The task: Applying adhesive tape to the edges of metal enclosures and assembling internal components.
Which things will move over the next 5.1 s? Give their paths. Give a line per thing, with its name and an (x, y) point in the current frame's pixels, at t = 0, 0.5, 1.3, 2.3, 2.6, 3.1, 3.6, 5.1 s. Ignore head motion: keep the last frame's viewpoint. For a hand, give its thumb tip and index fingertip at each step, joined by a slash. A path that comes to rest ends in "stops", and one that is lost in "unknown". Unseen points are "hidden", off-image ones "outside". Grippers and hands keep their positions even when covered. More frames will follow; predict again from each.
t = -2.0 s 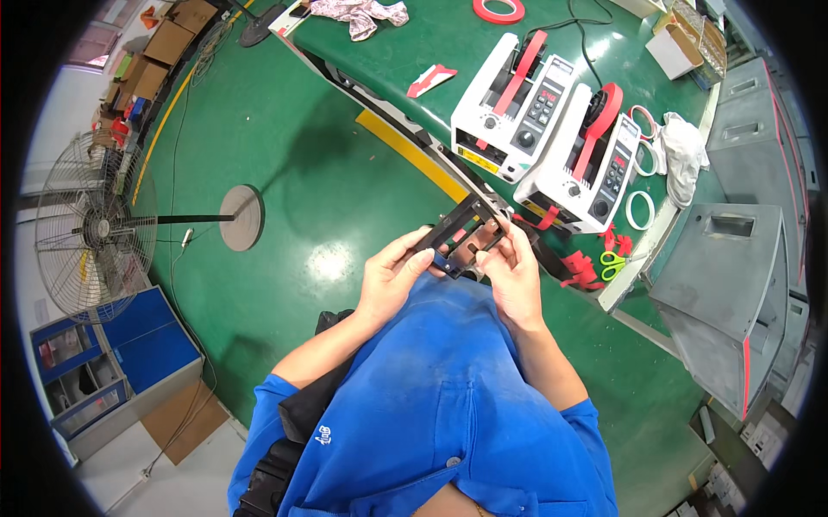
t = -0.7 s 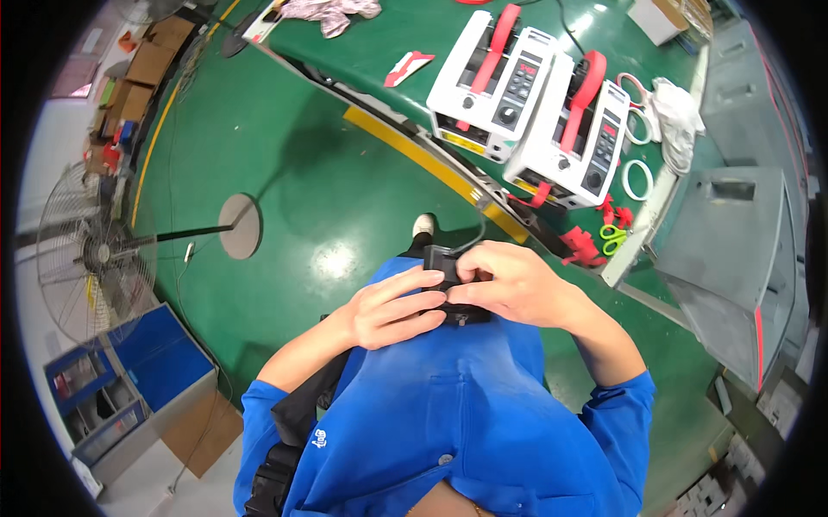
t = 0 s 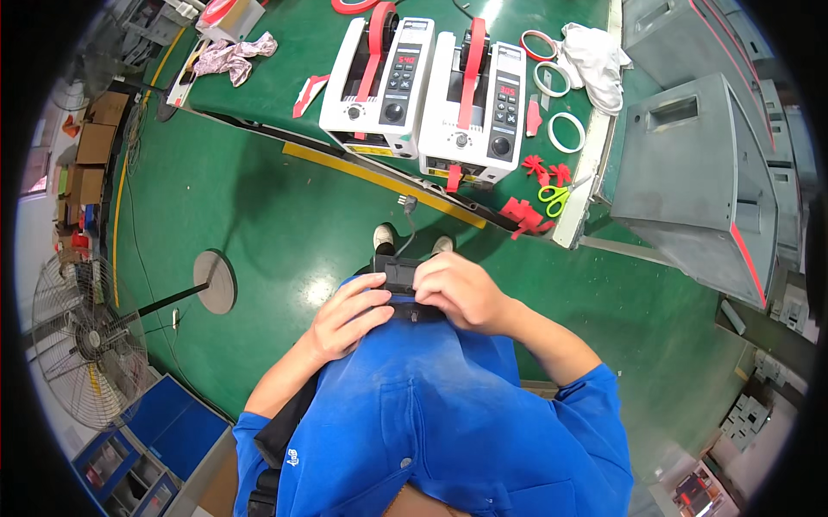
black cutter module with cable: (406, 287) (403, 283) (250, 312) (185, 317) (191, 358) (201, 434) (198, 467) (146, 459)
left hand: (382, 318)/(388, 307) (387, 309)/(384, 297) (247, 334)/(237, 327) (191, 344)/(194, 337) (198, 381)/(198, 374) (209, 450)/(209, 445) (204, 477)/(205, 475) (155, 446)/(156, 444)
right hand: (426, 295)/(427, 288) (477, 223)/(478, 220) (334, 88)/(339, 87) (188, 255)/(188, 255) (183, 343)/(194, 344) (199, 425)/(201, 424) (194, 460)/(200, 462) (141, 455)/(145, 457)

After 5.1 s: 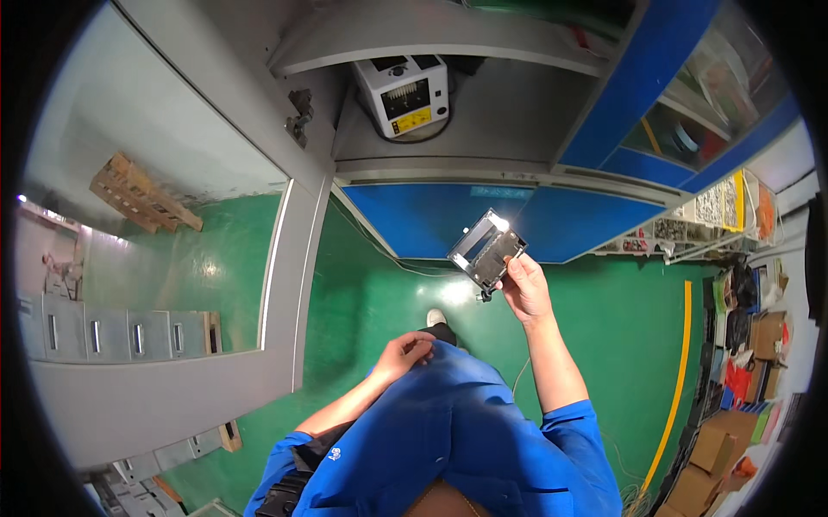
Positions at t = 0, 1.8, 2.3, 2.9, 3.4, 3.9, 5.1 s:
black cutter module with cable: hidden hidden (467, 115) (303, 473) (258, 494) (209, 509) outside
left hand: (427, 345)/(433, 340) (428, 327)/(427, 320) (451, 320)/(448, 312) (334, 499)/(305, 498) outside outside outside
right hand: (514, 259)/(498, 252) (452, 48)/(470, 45) (457, 139)/(478, 85) (300, 472)/(293, 472) (244, 483)/(261, 505) (196, 497)/outside outside

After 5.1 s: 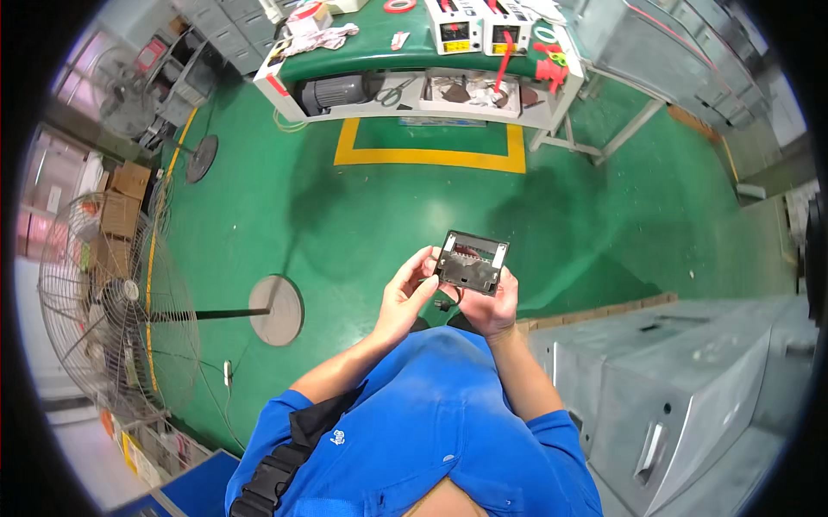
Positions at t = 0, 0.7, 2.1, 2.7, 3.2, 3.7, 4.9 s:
black cutter module with cable: (471, 262) (510, 101) (464, 38) (467, 46) (470, 46) (468, 54) (459, 52)
left hand: (436, 281)/(428, 248) (493, 112)/(487, 99) (448, 31)/(447, 31) (473, 54)/(446, 59) (471, 52)/(450, 47) (467, 61)/(449, 54) (455, 52)/(446, 55)
right hand: (504, 261)/(461, 243) (535, 97)/(505, 95) (480, 34)/(470, 38) (474, 43)/(470, 48) (477, 50)/(472, 51) (485, 64)/(481, 42) (472, 51)/(470, 54)

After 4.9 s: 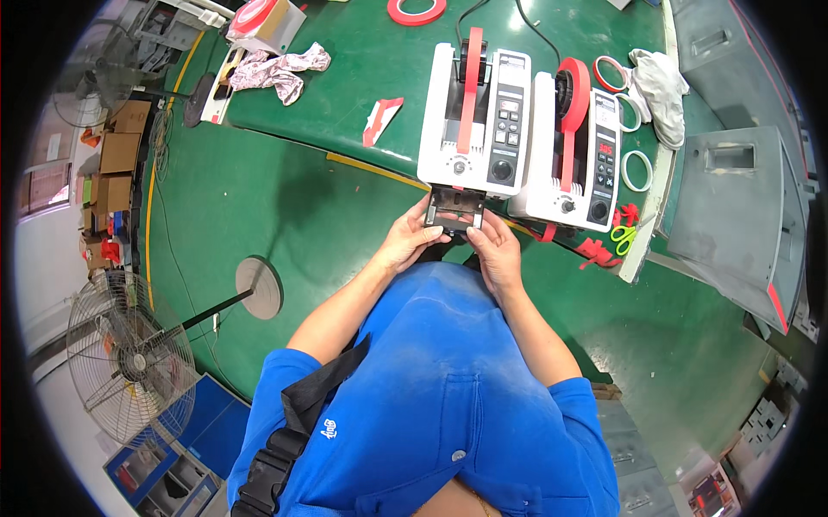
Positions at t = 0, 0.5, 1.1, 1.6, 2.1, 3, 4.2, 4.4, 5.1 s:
black cutter module with cable: (455, 209) (456, 204) (454, 199) (457, 201) (454, 198) (450, 193) (454, 203) (452, 202) hidden
left hand: (442, 228)/(439, 191) (442, 209)/(444, 192) (438, 197)/(441, 197) (446, 206)/(447, 186) (450, 197)/(453, 189) (440, 197)/(426, 154) (435, 203)/(419, 186) (436, 198)/(418, 181) (439, 192)/(413, 152)
right hand: (472, 230)/(478, 209) (474, 217)/(479, 203) (474, 202)/(481, 198) (472, 206)/(479, 200) (472, 202)/(478, 197) (477, 194)/(477, 197) (475, 210)/(475, 205) (474, 205)/(474, 201) (479, 223)/(498, 218)

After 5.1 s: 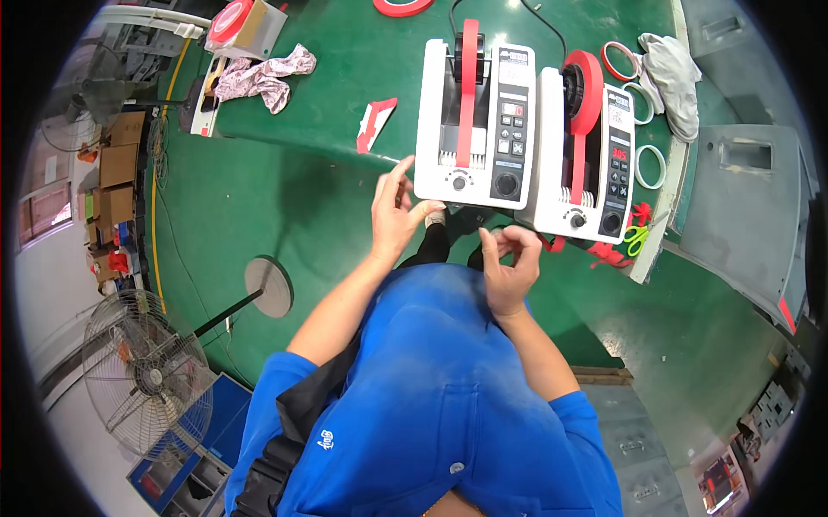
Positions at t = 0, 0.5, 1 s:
left hand: (440, 202)/(409, 161) (438, 201)/(444, 166) (439, 190)/(447, 164)
right hand: (483, 238)/(503, 231) (499, 212)/(492, 191) (498, 201)/(492, 187)

